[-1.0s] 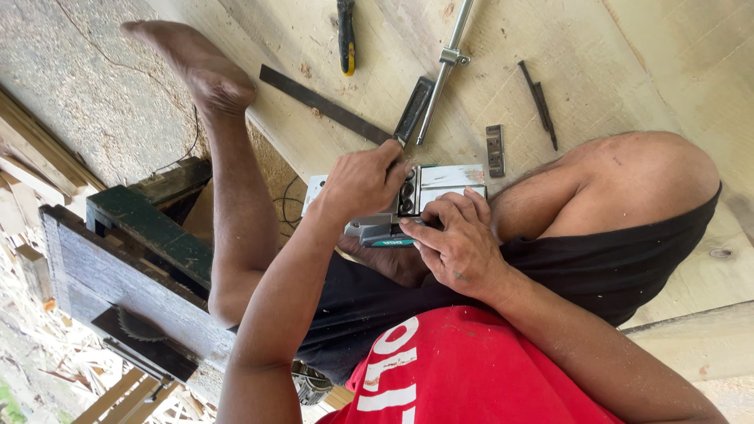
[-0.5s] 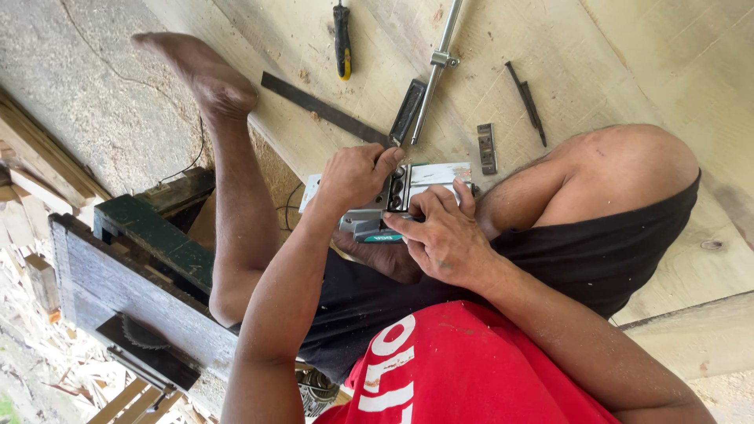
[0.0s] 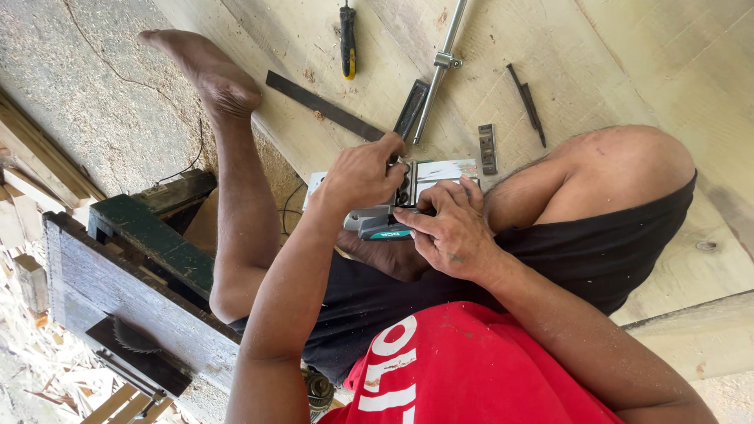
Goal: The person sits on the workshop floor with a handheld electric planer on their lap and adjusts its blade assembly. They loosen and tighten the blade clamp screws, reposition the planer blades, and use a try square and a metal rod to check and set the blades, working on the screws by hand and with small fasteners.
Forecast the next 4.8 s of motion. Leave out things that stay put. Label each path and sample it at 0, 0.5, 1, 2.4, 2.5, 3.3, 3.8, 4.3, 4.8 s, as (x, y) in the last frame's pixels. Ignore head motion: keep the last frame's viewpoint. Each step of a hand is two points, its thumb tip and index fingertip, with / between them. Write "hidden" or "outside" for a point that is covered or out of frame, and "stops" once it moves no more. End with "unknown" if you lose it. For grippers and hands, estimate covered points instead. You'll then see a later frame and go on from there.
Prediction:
green and silver electric planer: (392, 198) (394, 197) (391, 199) (395, 182) (396, 181) (399, 198) (400, 200) (400, 202) (394, 202)
small metal socket wrench: hidden hidden hidden (324, 163) (325, 163) (335, 177) (414, 179) (414, 183) (407, 184)
left hand: (407, 161)/(396, 154) (409, 156)/(393, 157) (369, 146)/(358, 150) (307, 164)/(325, 164) (309, 164)/(326, 164) (339, 180)/(334, 171) (429, 192)/(403, 201) (411, 219)/(408, 206) (423, 192)/(388, 219)
right hand: (416, 235)/(399, 215) (417, 234)/(401, 214) (414, 234)/(397, 217) (423, 203)/(424, 188) (425, 202)/(426, 188) (427, 238)/(419, 223) (426, 244)/(415, 228) (424, 250)/(414, 233) (418, 248)/(403, 231)

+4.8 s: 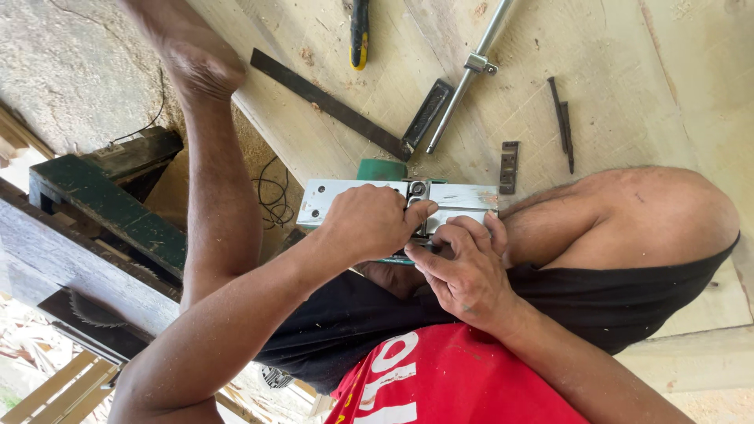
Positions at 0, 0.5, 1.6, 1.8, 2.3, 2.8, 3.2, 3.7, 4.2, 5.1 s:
green and silver electric planer: (398, 213) (399, 213) (400, 213) (398, 213) (398, 213) (399, 212) (400, 215) (401, 214) (399, 195) (399, 195)
small metal socket wrench: (415, 194) hidden (411, 204) (404, 202) (386, 200) hidden hidden hidden hidden hidden
left hand: (433, 208)/(389, 230) (425, 220)/(411, 203) (424, 218)/(389, 217) (430, 202)/(403, 198) (404, 220)/(396, 184) (405, 243)/(417, 169) (405, 223)/(405, 188) (404, 197)/(403, 175) (316, 151)/(316, 148) (312, 143)/(312, 146)
right hand: (421, 266)/(408, 249) (417, 264)/(408, 251) (416, 260)/(407, 246) (414, 263)/(403, 246) (413, 263)/(400, 243) (417, 266)/(408, 250) (420, 267)/(411, 251) (415, 264)/(404, 246) (425, 224)/(429, 199) (431, 215)/(467, 191)

